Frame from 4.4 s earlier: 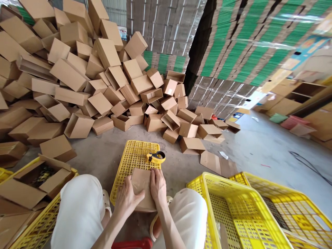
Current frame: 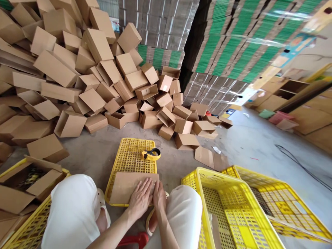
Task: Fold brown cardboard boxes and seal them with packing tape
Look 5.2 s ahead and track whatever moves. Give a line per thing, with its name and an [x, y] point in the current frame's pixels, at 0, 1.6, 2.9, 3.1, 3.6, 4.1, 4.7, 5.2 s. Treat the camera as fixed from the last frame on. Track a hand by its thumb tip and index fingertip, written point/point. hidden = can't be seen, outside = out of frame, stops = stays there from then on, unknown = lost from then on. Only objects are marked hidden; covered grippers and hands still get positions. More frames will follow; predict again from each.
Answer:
left hand: [150, 193]/[154, 181] [137, 191]/[134, 177] [123, 184]/[117, 173] [121, 183]/[116, 172] unknown

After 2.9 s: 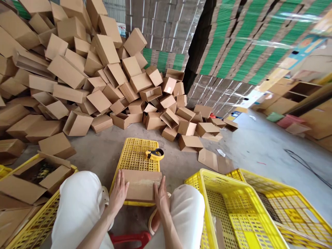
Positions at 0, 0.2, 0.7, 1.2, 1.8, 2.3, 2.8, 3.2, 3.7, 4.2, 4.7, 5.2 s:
right hand: [156, 183]/[164, 177] [157, 184]/[161, 181] [160, 185]/[158, 183] [156, 185]/[159, 181] [160, 182]/[157, 184] [134, 187]/[140, 176] [153, 190]/[155, 181] [156, 186]/[154, 180] [151, 185]/[155, 177] [145, 185]/[145, 176] [129, 193]/[130, 181] unknown

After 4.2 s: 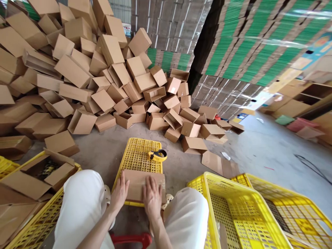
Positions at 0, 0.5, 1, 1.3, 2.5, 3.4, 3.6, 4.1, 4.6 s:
left hand: [128, 181]/[124, 171] [126, 181]/[124, 171] [128, 181]/[124, 172] [122, 180]/[120, 173] [136, 168]/[139, 164] [142, 171]/[145, 167] [139, 168]/[141, 165] [149, 168]/[148, 164] [147, 169]/[148, 165]
right hand: [146, 187]/[147, 178] [130, 194]/[132, 183] unknown

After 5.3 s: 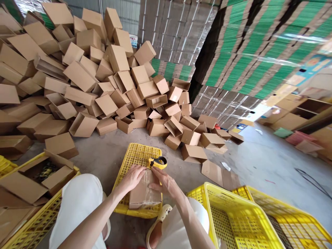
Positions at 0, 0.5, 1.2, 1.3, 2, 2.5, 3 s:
left hand: [144, 170]/[147, 169] [144, 184]/[145, 170] [138, 193]/[145, 179] [139, 193]/[145, 179] [136, 197]/[144, 179] stops
right hand: [150, 181]/[150, 168] [149, 168]/[148, 174] stops

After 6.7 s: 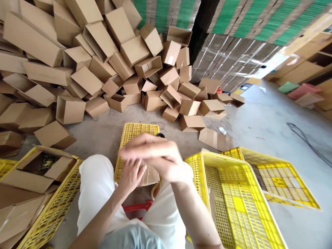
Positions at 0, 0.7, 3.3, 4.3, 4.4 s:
taped brown cardboard box: [144, 174] [143, 166] [143, 164] stops
left hand: [144, 165]/[143, 153] [139, 177]/[135, 160] [128, 161]/[124, 156] [139, 167]/[139, 156] [141, 168]/[142, 158]
right hand: [149, 144]/[141, 146] [148, 152]/[148, 154] [153, 170]/[156, 161] [154, 166]/[157, 157] [149, 168]/[152, 159]

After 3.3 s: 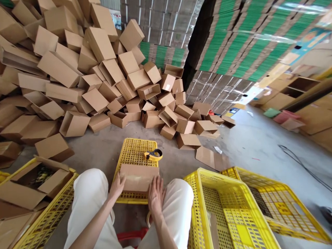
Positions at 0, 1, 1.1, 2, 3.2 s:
left hand: [124, 175]/[120, 170] [135, 181]/[135, 170] [137, 183]/[138, 172] [132, 180]/[126, 168] [126, 182]/[121, 169]
right hand: [149, 185]/[152, 176] [149, 181]/[153, 172] [145, 184]/[148, 174] [158, 179]/[160, 174] [154, 178]/[157, 172]

